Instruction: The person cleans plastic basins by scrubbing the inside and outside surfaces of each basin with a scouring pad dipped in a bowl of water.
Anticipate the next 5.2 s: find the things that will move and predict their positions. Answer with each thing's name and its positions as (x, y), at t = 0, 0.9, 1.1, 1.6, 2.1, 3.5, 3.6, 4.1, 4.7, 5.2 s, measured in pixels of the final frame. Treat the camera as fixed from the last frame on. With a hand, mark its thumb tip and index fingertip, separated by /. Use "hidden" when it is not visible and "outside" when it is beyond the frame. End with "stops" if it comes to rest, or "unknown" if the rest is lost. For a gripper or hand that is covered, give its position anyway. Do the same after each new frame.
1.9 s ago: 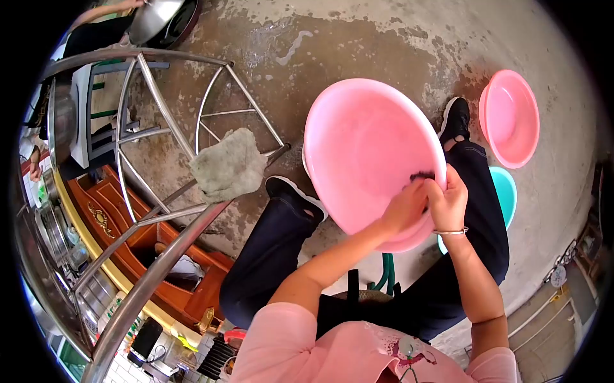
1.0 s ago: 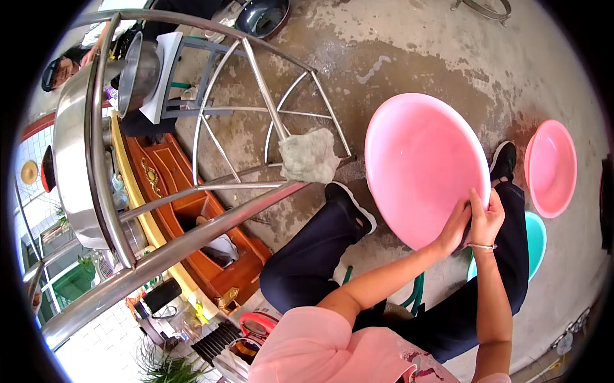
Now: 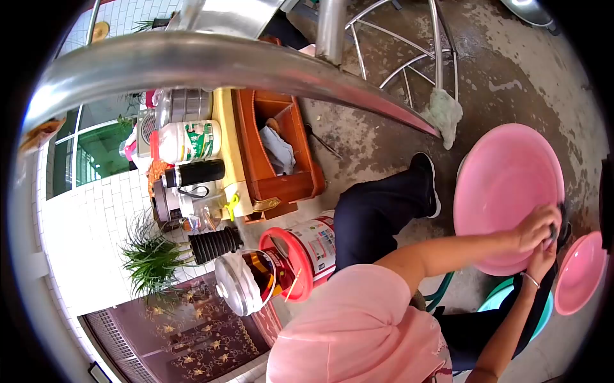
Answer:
large pink plastic basin: (508, 196) (525, 198) (522, 198) (525, 197) (525, 197) (520, 198) (519, 196) (522, 196) (527, 197) (528, 193)
dark scouring pad: (554, 230) (500, 221) (542, 217) (494, 219) (482, 223) (521, 252) (541, 231) (546, 237) (482, 174) (512, 232)
left hand: (548, 229)/(552, 227) (499, 233)/(509, 224) (534, 236)/(548, 231) (493, 235)/(501, 226) (474, 237)/(486, 227) (517, 253)/(526, 250) (544, 225)/(551, 214) (534, 250)/(548, 243) (481, 188)/(484, 189) (515, 211)/(523, 217)
right hand: (540, 239)/(548, 226) (548, 233)/(549, 241) (546, 234)/(545, 239) (547, 236)/(547, 238) (548, 236)/(549, 240) (558, 229)/(546, 233) (560, 231)/(545, 233) (569, 236)/(552, 222) (552, 224)/(547, 227) (548, 235)/(547, 243)

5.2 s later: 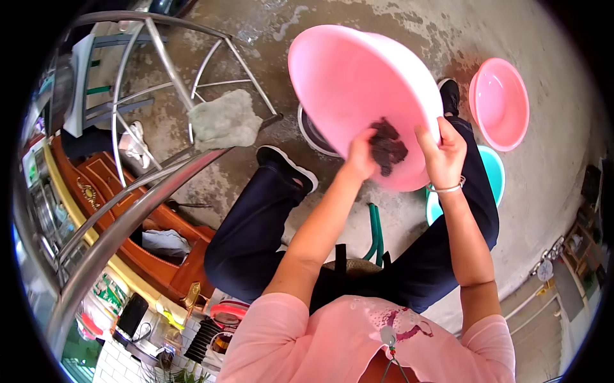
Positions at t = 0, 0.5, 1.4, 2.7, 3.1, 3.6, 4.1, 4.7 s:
large pink plastic basin: (366, 103) (394, 134) (437, 97) (421, 111) (411, 114) (415, 114) (411, 91) (460, 102)
dark scouring pad: (387, 146) (372, 137) (348, 122) (398, 127) (380, 67) (374, 40) (429, 115) (447, 102)
left hand: (373, 127)/(387, 124) (296, 142)/(310, 120) (357, 120)/(350, 117) (420, 145)/(418, 126) (397, 84)/(398, 69) (372, 39)/(369, 33) (455, 147)/(465, 137) (284, 28)/(299, 33)
right hand: (419, 126)/(426, 133) (466, 199)/(467, 191) (518, 123)/(507, 121) (492, 118)/(482, 121) (486, 116)/(474, 117) (477, 117)/(468, 121) (468, 122)/(461, 126) (513, 153)/(507, 167)

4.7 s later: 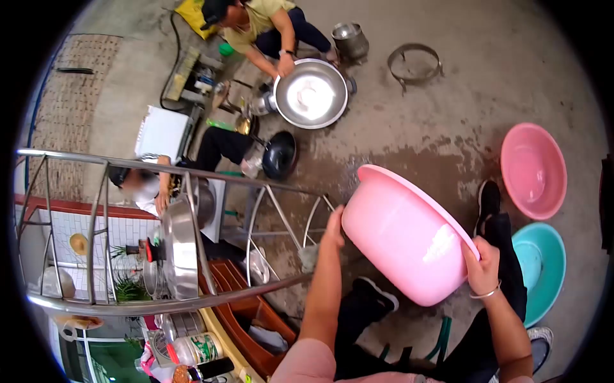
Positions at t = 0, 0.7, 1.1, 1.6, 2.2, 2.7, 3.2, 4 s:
large pink plastic basin: (409, 234) (443, 193) (440, 202) (425, 174) (400, 203) (428, 207) (411, 208) (427, 210)
dark scouring pad: (417, 232) (417, 219) (440, 232) hidden hidden (440, 237) (338, 179) (353, 213)
left hand: (346, 204)/(356, 204) (432, 220)/(422, 211) (454, 250)/(460, 234) (352, 207)/(357, 197) (320, 159)/(330, 154) (451, 272)/(462, 264) (341, 160)/(347, 153) (366, 200)/(365, 192)
right hand: (463, 243)/(468, 254) (474, 207)/(463, 208) (485, 202)/(468, 204) (491, 203)/(476, 195) (464, 218)/(454, 226) (483, 201)/(459, 220) (470, 222)/(459, 223) (464, 211)/(451, 216)

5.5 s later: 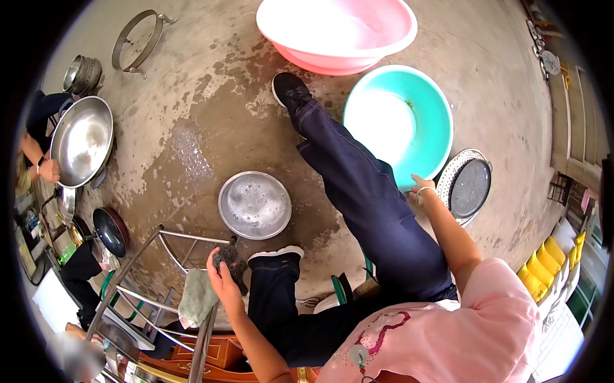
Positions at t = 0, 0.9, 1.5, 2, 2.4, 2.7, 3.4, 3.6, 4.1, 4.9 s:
teal plastic basin: (398, 124) (434, 130) (504, 163) (195, 306) (180, 276) (179, 286) (188, 281) (189, 279) (188, 284) (177, 290)
dark scouring pad: (230, 263) (226, 273) (221, 286) (236, 227) (256, 208) (224, 210) (225, 181) (224, 190) (231, 185) (247, 218)
left hand: (221, 260)/(217, 247) (218, 270)/(211, 257) (212, 286)/(204, 275) (234, 227)/(226, 223) (265, 215)/(261, 206) (230, 223)/(225, 217) (246, 183)/(232, 177) (237, 189)/(229, 183) (250, 189)/(237, 179) (258, 220)/(251, 215)
right hand: (412, 170)/(418, 173) (468, 160)/(467, 156) (577, 196)/(577, 164) (253, 213)/(262, 205) (230, 236)/(245, 237) (226, 237)/(242, 236) (232, 222)/(246, 222) (235, 225)/(248, 225) (231, 225)/(244, 224) (225, 247)/(232, 248)

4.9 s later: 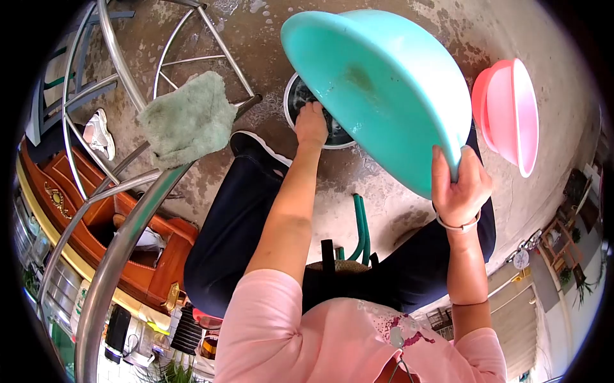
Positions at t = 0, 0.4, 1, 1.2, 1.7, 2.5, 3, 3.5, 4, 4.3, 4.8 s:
teal plastic basin: (382, 98) (389, 96) (378, 108) (376, 106) (379, 108) (380, 102) (382, 100) (387, 104) (393, 105) (396, 105) (390, 101)
dark scouring pad: (309, 101) (345, 96) (427, 95) (383, 128) (388, 108) (369, 135) (405, 43) (393, 27) (453, 71) (449, 165) (312, 75)
left hand: (316, 115)/(316, 103) (328, 112)/(321, 105) (431, 116)/(441, 98) (384, 142)/(394, 131) (391, 124)/(399, 110) (381, 146)/(392, 143) (414, 38)/(394, 23) (410, 26)/(402, 13) (462, 92)/(474, 77) (437, 189)/(454, 185) (325, 102)/(335, 81)
right hand: (437, 145)/(453, 162) (451, 137)/(462, 153) (447, 130)/(449, 137) (448, 129)/(449, 134) (447, 130)/(447, 133) (454, 120)/(453, 125) (452, 122)/(452, 121) (451, 137)/(453, 131) (464, 126)/(458, 132) (474, 119)/(466, 131) (446, 131)/(453, 144)

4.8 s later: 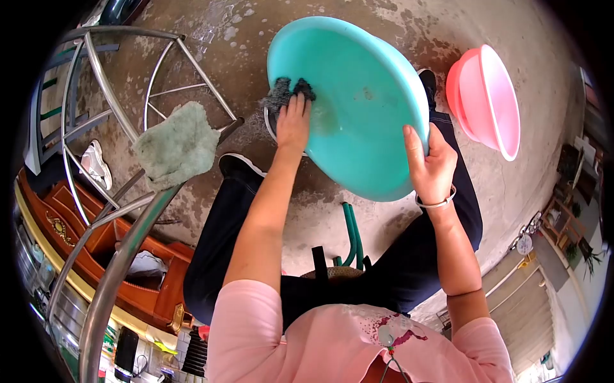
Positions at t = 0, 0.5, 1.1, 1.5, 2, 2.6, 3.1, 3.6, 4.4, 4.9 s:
teal plastic basin: (349, 108) (347, 114) (348, 112) (349, 110) (350, 116) (350, 124) (344, 130) (343, 120) (346, 120) (336, 111)
dark scouring pad: (286, 94) (388, 106) (387, 124) (365, 115) (314, 97) (384, 169) (402, 164) (404, 159) (415, 138) (344, 151)
left hand: (301, 118)/(308, 97) (412, 136)/(420, 114) (405, 151)/(403, 124) (388, 132)/(382, 110) (335, 109)/(328, 92) (394, 192)/(401, 170) (404, 190)/(413, 177) (411, 186)/(418, 182) (423, 164)/(427, 162) (347, 166)/(351, 162)
right hand: (405, 127)/(416, 139) (414, 120)/(416, 134) (414, 118)/(417, 130) (415, 117)/(418, 130) (412, 123)/(416, 135) (416, 118)/(417, 129) (421, 114)/(409, 124) (413, 115)/(411, 123) (429, 117)/(419, 129) (448, 114)/(419, 135)

